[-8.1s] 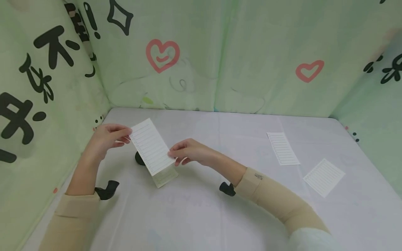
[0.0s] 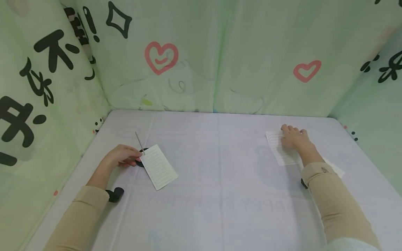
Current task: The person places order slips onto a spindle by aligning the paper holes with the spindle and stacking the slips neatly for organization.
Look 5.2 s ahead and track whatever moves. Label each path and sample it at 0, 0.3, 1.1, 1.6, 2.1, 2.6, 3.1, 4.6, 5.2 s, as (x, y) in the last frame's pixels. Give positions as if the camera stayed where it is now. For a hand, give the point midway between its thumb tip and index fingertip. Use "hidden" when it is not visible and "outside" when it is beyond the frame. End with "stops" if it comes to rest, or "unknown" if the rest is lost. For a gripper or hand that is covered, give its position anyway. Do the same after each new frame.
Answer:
white lined order slip: (281, 149) (273, 146) (244, 145) (220, 149) (200, 163) (195, 171) (192, 172) (156, 149) (153, 149)
left hand: (149, 154) (149, 154) (148, 154) (143, 135) (179, 145) (186, 151) (183, 152) (144, 131) (141, 131)
right hand: (286, 132) (282, 132) (257, 131) (230, 134) (209, 143) (201, 151) (199, 152) (178, 158) (175, 158)

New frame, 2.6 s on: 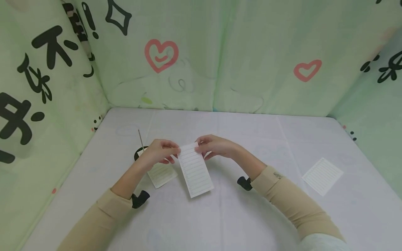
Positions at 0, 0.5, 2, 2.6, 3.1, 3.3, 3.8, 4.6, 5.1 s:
white lined order slip: (195, 170) (192, 171) (155, 148) (152, 147) (152, 146) (152, 145) (151, 145) (156, 154) (157, 162)
left hand: (186, 150) (183, 151) (143, 129) (141, 129) (141, 128) (141, 127) (141, 128) (146, 141) (148, 150)
right hand: (201, 150) (199, 150) (178, 157) (175, 156) (174, 154) (174, 154) (173, 154) (177, 161) (178, 168)

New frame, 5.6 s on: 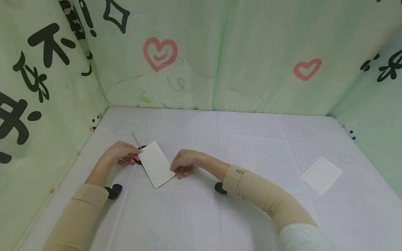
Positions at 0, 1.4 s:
right hand: (178, 170) (196, 158)

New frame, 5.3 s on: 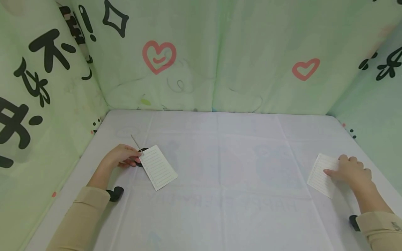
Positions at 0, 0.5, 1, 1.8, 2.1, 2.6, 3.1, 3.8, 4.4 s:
white lined order slip: (323, 175) (323, 168) (322, 160) (261, 146) (242, 152) (218, 165) (209, 171) (186, 154) (155, 146)
left hand: (148, 155) (148, 155) (148, 155) (134, 125) (171, 130) (198, 144) (198, 151) (174, 138) (140, 129)

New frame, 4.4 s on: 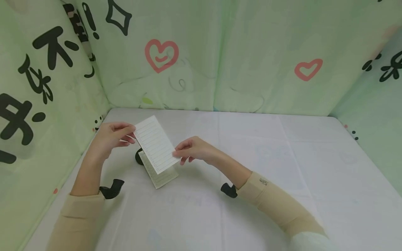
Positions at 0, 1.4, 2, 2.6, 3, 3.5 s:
white lined order slip: (156, 144) (149, 148) (150, 148) (153, 153) (156, 160) (158, 164)
left hand: (142, 128) (138, 131) (137, 131) (143, 140) (147, 148) (148, 151)
right hand: (180, 154) (172, 157) (171, 158) (174, 162) (177, 168) (179, 171)

